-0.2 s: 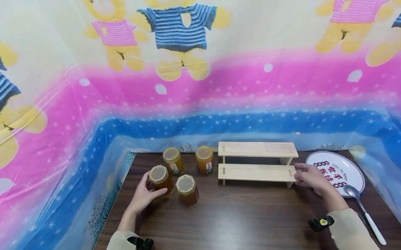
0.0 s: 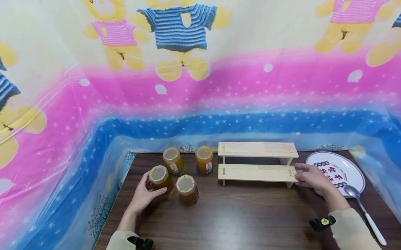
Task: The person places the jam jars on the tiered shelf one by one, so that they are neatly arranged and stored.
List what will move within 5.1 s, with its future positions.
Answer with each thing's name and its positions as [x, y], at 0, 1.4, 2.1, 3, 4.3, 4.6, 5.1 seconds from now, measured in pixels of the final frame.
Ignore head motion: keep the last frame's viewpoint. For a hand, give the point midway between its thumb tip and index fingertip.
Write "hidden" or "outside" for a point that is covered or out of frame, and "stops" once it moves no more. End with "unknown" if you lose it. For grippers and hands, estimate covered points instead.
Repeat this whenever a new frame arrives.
amber jam jar with purple label: [161, 179] [161, 180] [156, 176] [160, 160] [204, 137] [215, 135] [236, 133]
left hand: [160, 176] [160, 175] [154, 170] [155, 156] [198, 135] [209, 133] [230, 132]

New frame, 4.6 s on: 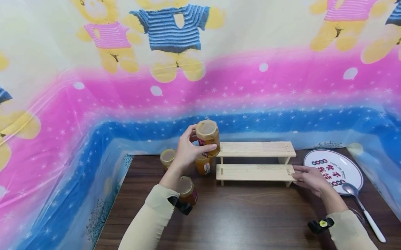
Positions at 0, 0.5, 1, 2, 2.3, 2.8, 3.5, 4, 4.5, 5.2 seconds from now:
amber jam jar with purple label: [208, 138] [228, 136] [245, 136] [270, 137] stops
left hand: [206, 134] [226, 132] [242, 132] [266, 132] [266, 134] [267, 134] [266, 135] [265, 135] [257, 132] [232, 121]

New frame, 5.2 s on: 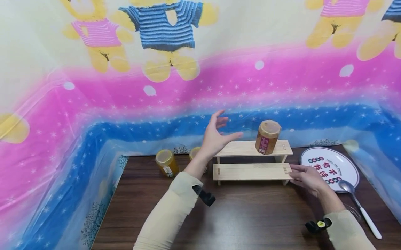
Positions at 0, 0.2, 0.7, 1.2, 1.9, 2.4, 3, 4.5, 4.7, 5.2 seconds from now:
yellow jam jar with white label: [167, 163] [167, 163] [167, 163] [167, 163] [167, 163] [167, 163] [167, 162] [161, 161] [159, 159] [159, 152]
left hand: [228, 121] [218, 120] [181, 125] [156, 140] [159, 157] [165, 160] [165, 162] [160, 160] [158, 158] [158, 152]

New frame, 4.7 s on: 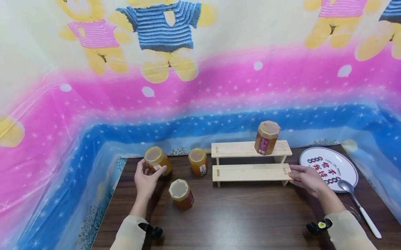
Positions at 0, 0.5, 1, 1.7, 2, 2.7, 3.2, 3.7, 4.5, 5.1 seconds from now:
yellow jam jar with white label: [158, 161] [158, 153] [164, 147] [188, 138] [203, 136] [225, 135] [236, 137] [239, 139] stops
left hand: [156, 160] [157, 153] [163, 148] [185, 138] [200, 135] [221, 134] [230, 136] [233, 138] [232, 137] [228, 135]

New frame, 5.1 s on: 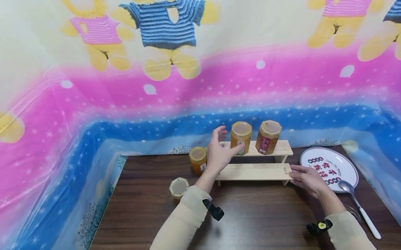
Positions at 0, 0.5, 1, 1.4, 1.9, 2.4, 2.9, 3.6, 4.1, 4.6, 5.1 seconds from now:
dark amber jam jar with pale lid: [179, 189] [179, 189] [179, 189] [179, 189] [179, 189] [179, 189] [179, 192] [179, 193] [181, 192] [185, 191] [194, 185]
left hand: [229, 134] [221, 136] [205, 146] [191, 158] [179, 173] [178, 182] [180, 188] [179, 188] [179, 189] [184, 187] [192, 180]

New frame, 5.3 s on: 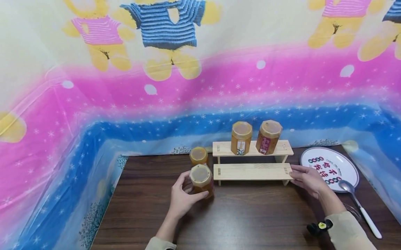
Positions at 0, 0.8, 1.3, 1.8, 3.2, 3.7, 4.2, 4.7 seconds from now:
dark amber jam jar with pale lid: [202, 181] [230, 170] [249, 167] [262, 165] [273, 164] stops
left hand: [198, 179] [225, 168] [244, 165] [255, 163] [266, 161] stops

